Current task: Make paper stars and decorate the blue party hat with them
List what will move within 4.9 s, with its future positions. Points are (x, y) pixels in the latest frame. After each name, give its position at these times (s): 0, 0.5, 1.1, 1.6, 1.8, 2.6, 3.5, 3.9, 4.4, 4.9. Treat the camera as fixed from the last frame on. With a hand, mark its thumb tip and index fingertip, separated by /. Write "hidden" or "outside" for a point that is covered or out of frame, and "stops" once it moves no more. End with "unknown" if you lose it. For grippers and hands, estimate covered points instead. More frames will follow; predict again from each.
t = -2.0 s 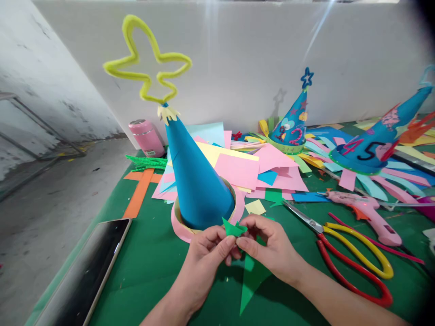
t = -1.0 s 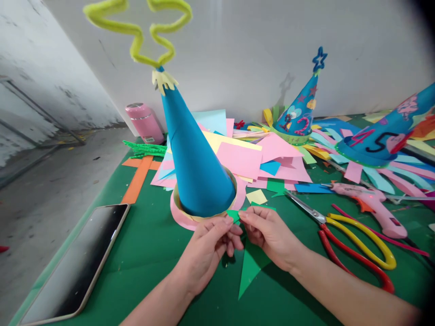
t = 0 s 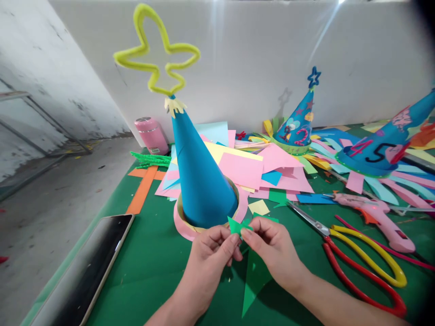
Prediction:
small green paper star: (236, 227) (236, 228) (241, 223) (237, 228) (237, 227) (239, 227) (239, 235) (238, 237) stops
left hand: (240, 235)/(237, 253) (239, 236)/(234, 254) (237, 232)/(242, 251) (236, 236)/(235, 249) (235, 234)/(231, 248) (240, 236)/(242, 241) (237, 241)/(240, 259) (236, 242)/(239, 258) stops
right hand: (242, 230)/(253, 246) (244, 227)/(251, 249) (243, 227)/(253, 244) (241, 233)/(244, 247) (242, 232)/(252, 246) (243, 232)/(248, 244) (241, 240)/(236, 235) (245, 242)/(237, 240) (251, 250)/(236, 246) (252, 250)/(235, 243)

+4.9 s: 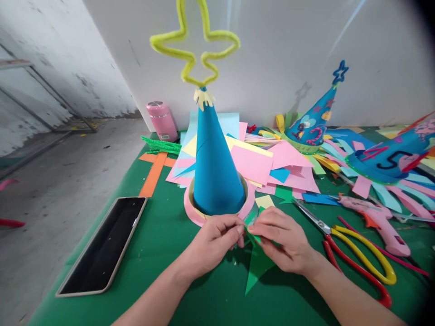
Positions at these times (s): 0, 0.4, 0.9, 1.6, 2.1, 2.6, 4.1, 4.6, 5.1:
small green paper star: (249, 230) (247, 230) (248, 231) (245, 226) (246, 229) (241, 225) (247, 227) (253, 225) (252, 227)
left hand: (245, 227)/(246, 246) (246, 228)/(249, 245) (247, 228)/(248, 244) (244, 225)/(247, 237) (242, 226)/(244, 239) (240, 226)/(237, 237) (245, 219)/(244, 233) (245, 233)/(257, 231) (249, 235)/(251, 238)
right hand: (261, 241)/(247, 233) (260, 236)/(248, 237) (259, 237)/(248, 237) (251, 228)/(244, 225) (252, 232)/(244, 227) (248, 228)/(242, 225) (260, 229)/(246, 218) (255, 234)/(250, 222) (259, 233)/(248, 217)

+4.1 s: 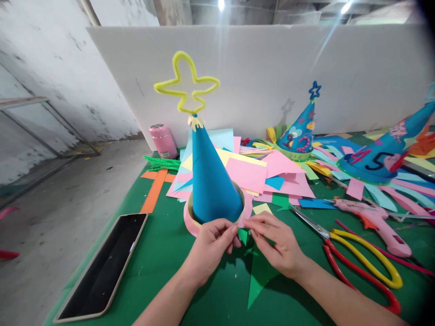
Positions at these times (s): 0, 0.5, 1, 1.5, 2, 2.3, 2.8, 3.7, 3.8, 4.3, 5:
left hand: (241, 226)/(241, 241) (242, 240)/(253, 237) (247, 243)/(249, 246) (242, 238)/(247, 237) (244, 239)/(247, 247) (244, 240)/(245, 250) (246, 241)/(248, 255) (245, 239)/(247, 254) (245, 240)/(247, 254) (246, 240)/(248, 254) (244, 240)/(249, 243)
right hand: (256, 235)/(242, 225) (252, 241)/(245, 228) (255, 239)/(244, 224) (252, 239)/(249, 236) (253, 238)/(252, 243) (252, 237)/(251, 240) (252, 237)/(254, 242) (248, 234)/(243, 233) (247, 234)/(243, 234) (248, 234)/(247, 240) (252, 231)/(247, 229)

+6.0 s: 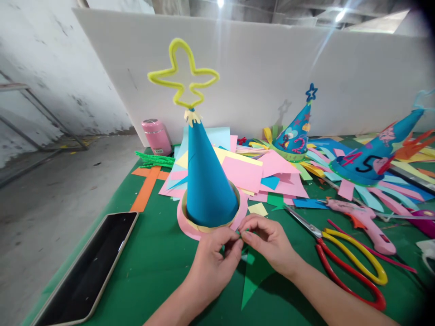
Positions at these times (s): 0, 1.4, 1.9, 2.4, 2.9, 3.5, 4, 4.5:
left hand: (239, 240)/(242, 251) (243, 238)/(244, 255) (242, 239)/(244, 251) (242, 238)/(246, 248) (242, 233)/(246, 244) (240, 243)/(243, 254) (235, 225)/(240, 240) (239, 231)/(237, 252)
right hand: (243, 235)/(241, 237) (249, 230)/(249, 239) (247, 236)/(247, 243) (247, 231)/(248, 241) (249, 226)/(250, 238) (245, 234)/(244, 243) (246, 224)/(239, 232) (245, 234)/(240, 239)

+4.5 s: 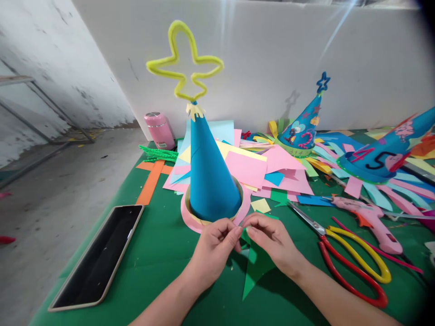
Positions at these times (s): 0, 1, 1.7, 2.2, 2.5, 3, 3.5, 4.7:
small green paper star: (244, 231) (245, 229) (247, 227) (246, 228) (245, 227) (248, 227) (248, 228) (252, 244)
left hand: (242, 226)/(240, 246) (239, 225)/(238, 241) (244, 228)/(243, 240) (244, 226)/(242, 241) (242, 225)/(244, 239) (243, 228)/(241, 239) (244, 228)/(243, 238) (251, 237)/(249, 248)
right hand: (247, 229)/(243, 234) (256, 217)/(247, 222) (250, 223)/(255, 237) (248, 223)/(253, 237) (249, 223)/(259, 237) (250, 220)/(254, 236) (337, 233)/(334, 223) (255, 242)/(263, 259)

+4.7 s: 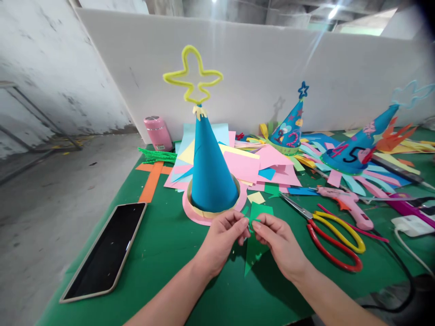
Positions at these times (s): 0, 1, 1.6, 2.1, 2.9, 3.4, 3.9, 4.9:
small green paper star: (249, 225) (249, 221) (247, 220) (244, 216) (247, 209) (254, 217) (256, 223) (254, 219)
scissors with red and yellow handles: (317, 224) (317, 224) (317, 224) (316, 222) (304, 220) (273, 210) (279, 214) (273, 212)
left hand: (248, 218)/(247, 228) (247, 216)/(245, 226) (244, 215)/(241, 223) (240, 213)/(236, 219) (241, 205)/(240, 213) (250, 217)/(248, 224) (251, 219)/(245, 233) (251, 218)/(247, 225)
right hand: (252, 222)/(260, 236) (252, 223)/(256, 236) (285, 220)/(281, 217) (330, 229)/(330, 228) (285, 242)/(281, 227) (250, 220)/(260, 211) (252, 227)/(258, 217) (249, 220)/(260, 212)

